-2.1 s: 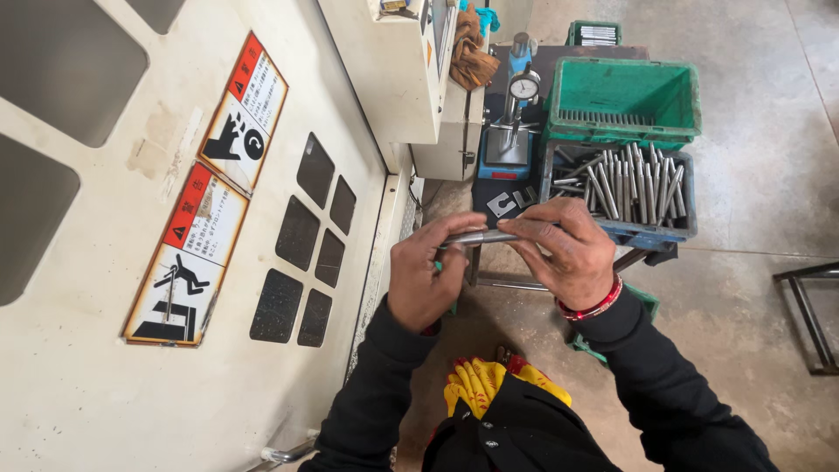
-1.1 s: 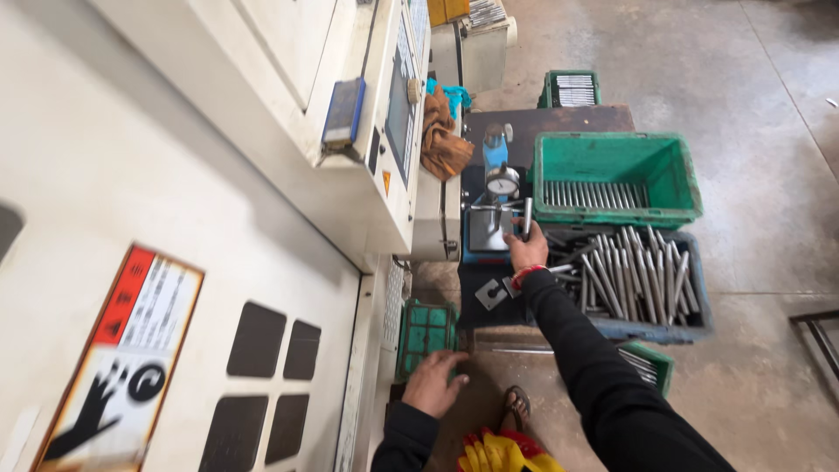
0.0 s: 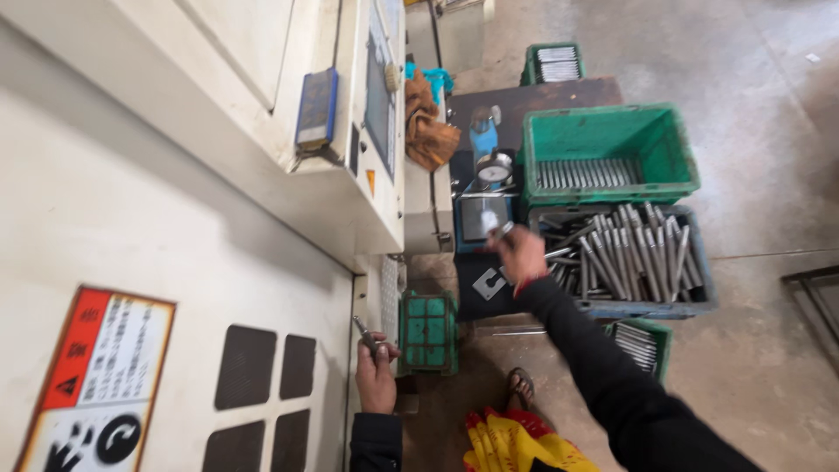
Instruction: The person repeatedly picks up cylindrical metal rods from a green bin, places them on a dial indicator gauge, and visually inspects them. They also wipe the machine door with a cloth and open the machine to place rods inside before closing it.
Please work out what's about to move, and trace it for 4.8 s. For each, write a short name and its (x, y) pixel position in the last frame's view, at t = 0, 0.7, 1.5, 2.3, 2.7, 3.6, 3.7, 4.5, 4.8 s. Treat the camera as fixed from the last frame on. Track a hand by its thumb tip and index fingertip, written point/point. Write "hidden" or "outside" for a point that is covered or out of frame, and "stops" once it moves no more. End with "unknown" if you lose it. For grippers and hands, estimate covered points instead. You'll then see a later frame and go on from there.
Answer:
cylindrical metal rod: (498, 231) (498, 218) (498, 220) (496, 206) (493, 206) (491, 204) (490, 203) (536, 329) (514, 354)
cylindrical metal rod: (367, 338) (386, 368) (395, 371) (405, 384) (412, 385) (412, 386) (413, 384) (443, 377) (496, 367)
left hand: (382, 344)/(385, 337) (398, 372)/(402, 367) (407, 378)/(411, 372) (417, 396)/(421, 388) (423, 395)/(428, 387) (424, 395)/(427, 386) (425, 392)/(428, 384) (454, 395)/(460, 382) (505, 389)/(502, 372)
right hand: (493, 239)/(492, 233) (483, 228)/(494, 219) (485, 227)/(495, 220) (483, 215)/(493, 209) (482, 212)/(492, 205) (476, 209)/(492, 193) (473, 202)/(487, 195) (526, 330)/(518, 327) (502, 369)/(498, 366)

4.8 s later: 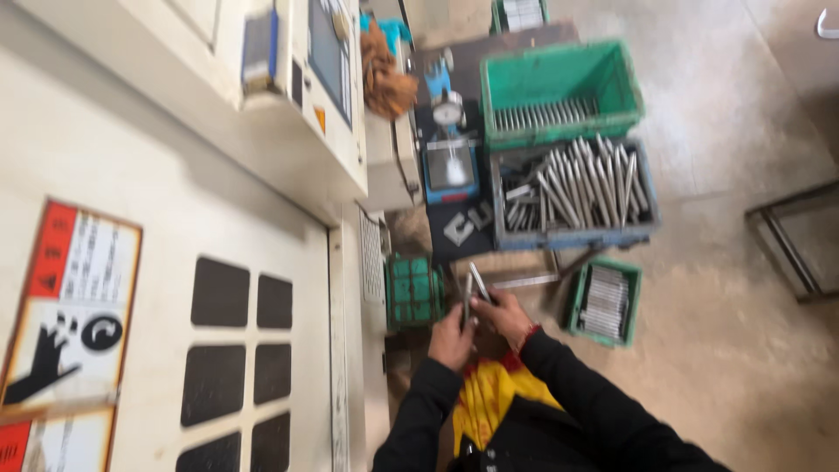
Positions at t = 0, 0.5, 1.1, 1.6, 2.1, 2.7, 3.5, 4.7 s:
cylindrical metal rod: (481, 287) (520, 231) (479, 212) (372, 282) (371, 308) (396, 346) (388, 380) (364, 445)
cylindrical metal rod: (465, 300) (514, 241) (475, 222) (377, 306) (380, 344) (402, 389) (377, 431) (383, 442)
C-shaped metal snap gauge: (459, 229) (459, 229) (427, 257) (374, 319) (409, 399) (405, 450) (374, 433) (412, 446)
left hand: (474, 318)/(471, 304) (452, 217)/(415, 217) (417, 238)/(413, 233) (355, 312)/(365, 301) (378, 381)/(392, 372) (378, 427)/(391, 431) (340, 447)/(361, 423) (370, 445)/(379, 433)
right hand: (470, 301)/(467, 299) (512, 223)/(505, 238) (477, 218)/(476, 224) (388, 302)/(379, 295) (372, 335)/(358, 327) (400, 360)/(399, 374) (391, 407)/(379, 406) (391, 452)/(369, 433)

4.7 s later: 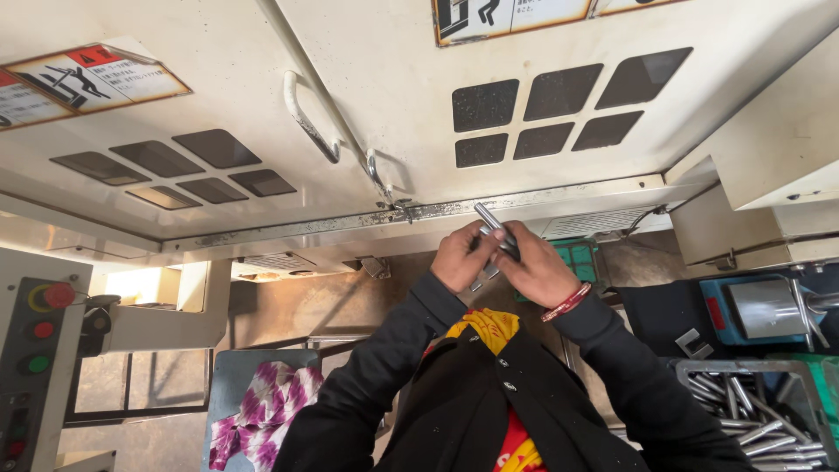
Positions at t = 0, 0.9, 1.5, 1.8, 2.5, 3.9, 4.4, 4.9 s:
cylindrical metal rod: (496, 227) (500, 217) (517, 222) (497, 224) (543, 224) (685, 317) (702, 365) (644, 276)
cylindrical metal rod: (498, 243) (473, 232) (512, 230) (481, 231) (537, 231) (660, 315) (695, 353) (632, 275)
C-shaped metal snap gauge: (484, 269) (476, 238) (470, 232) (474, 241) (494, 235) (656, 305) (662, 311) (658, 315)
left hand: (491, 232)/(494, 240) (466, 212)/(480, 223) (459, 207)/(473, 220) (465, 211)/(482, 226) (485, 205)/(497, 221) (678, 287)/(664, 305) (675, 297)/(678, 295) (637, 232)/(646, 239)
right hand: (493, 250)/(503, 230) (490, 239)/(487, 234) (487, 232)/(515, 230) (496, 238)/(490, 234) (516, 233)/(535, 219) (655, 317)/(655, 321) (693, 347)/(684, 341) (633, 271)/(615, 263)

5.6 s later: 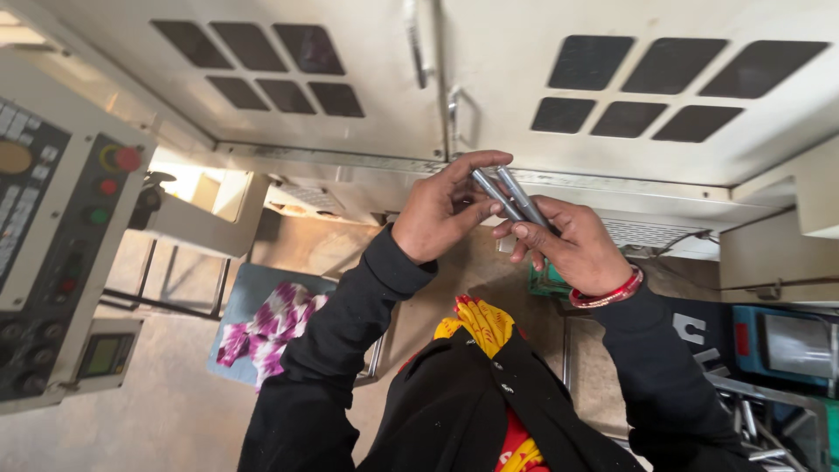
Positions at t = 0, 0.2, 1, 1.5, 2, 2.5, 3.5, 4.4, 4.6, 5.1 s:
cylindrical metal rod: (524, 201) (497, 201) (458, 219) (454, 231) (443, 230) (440, 233) (443, 238) (448, 254) (453, 252) (460, 243)
cylindrical metal rod: (501, 198) (470, 200) (429, 228) (427, 232) (414, 227) (420, 235) (418, 237) (441, 259) (445, 257) (430, 242)
left hand: (493, 205)/(503, 157) (458, 207)/(472, 157) (410, 238)/(408, 212) (418, 240)/(412, 215) (400, 215)/(405, 208) (405, 243)/(408, 220) (399, 221)/(410, 219) (423, 250)/(416, 244) (420, 243)/(420, 233) (428, 246)/(438, 229)
right hand: (519, 227)/(501, 216) (493, 231)/(476, 219) (445, 248)/(442, 226) (442, 254)/(446, 233) (435, 253)/(442, 224) (436, 252)/(442, 225) (433, 260)/(440, 221) (444, 263)/(446, 202) (443, 265)/(454, 210) (451, 264)/(461, 235)

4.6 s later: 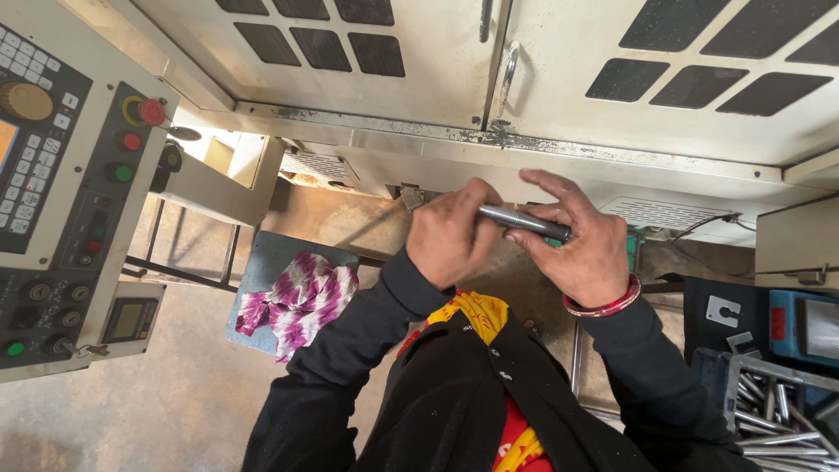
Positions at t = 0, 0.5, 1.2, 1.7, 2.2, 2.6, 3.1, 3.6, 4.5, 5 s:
cylindrical metal rod: (524, 222) (526, 213) (512, 220) (474, 232) (474, 242) (477, 242) (498, 238) (762, 310) (763, 295) (784, 291)
cylindrical metal rod: (515, 227) (493, 211) (457, 243) (471, 250) (469, 258) (467, 252) (488, 239) (748, 304) (748, 292) (768, 289)
left hand: (488, 211)/(490, 200) (492, 214)/(501, 197) (485, 214)/(500, 201) (453, 195)/(500, 183) (431, 191)/(501, 193) (449, 197)/(484, 198) (504, 214)/(512, 224) (542, 247)/(560, 243) (766, 290)/(778, 274) (807, 311)/(819, 286)
right hand: (509, 236)/(528, 176) (515, 235)/(527, 204) (509, 233)/(530, 197) (485, 242)/(490, 214) (481, 246)/(482, 218) (483, 240)/(485, 217) (492, 267)/(488, 271) (742, 323)/(725, 324) (751, 320)/(737, 316) (746, 317)/(758, 296)

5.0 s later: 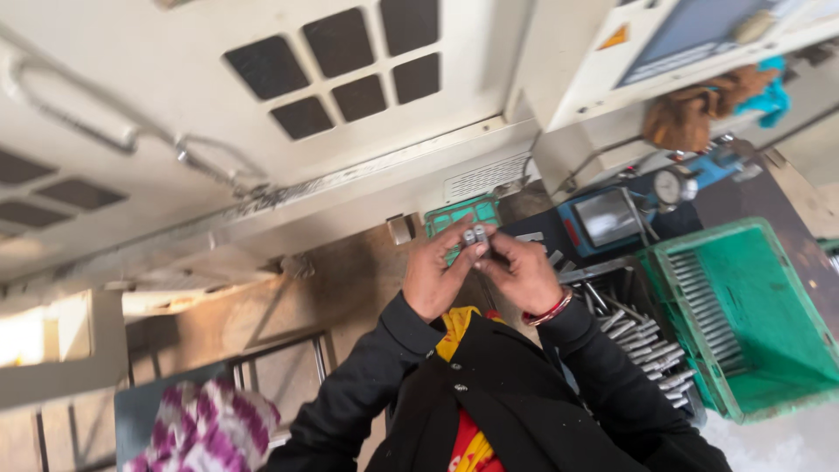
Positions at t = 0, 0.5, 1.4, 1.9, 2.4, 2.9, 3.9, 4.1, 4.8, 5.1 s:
cylindrical metal rod: (480, 233) (715, 265) hidden hidden hidden hidden hidden hidden hidden hidden
cylindrical metal rod: (469, 237) (704, 264) hidden hidden hidden hidden hidden hidden hidden hidden
purple and white cloth: (203, 427) (203, 427) (203, 427) (203, 427) (203, 427) (204, 438) (285, 295) (299, 303) (309, 140) (301, 248)
left hand: (481, 247)/(483, 223) (480, 272)/(482, 252) (471, 288)/(471, 275) (440, 299)/(438, 284) (356, 340)/(348, 333) (244, 413)/(221, 406) (275, 319)/(278, 307) (286, 327)/(287, 309) (176, 243)/(210, 243) (213, 226)/(232, 246)
right hand: (481, 263)/(482, 242) (701, 281)/(712, 281) (752, 231)/(747, 234) (504, 203)/(503, 197) (393, 260)/(390, 255) (327, 286)/(325, 279) (249, 332)/(254, 328) (229, 324)/(215, 314) (236, 168)/(215, 163) (257, 233)/(246, 235)

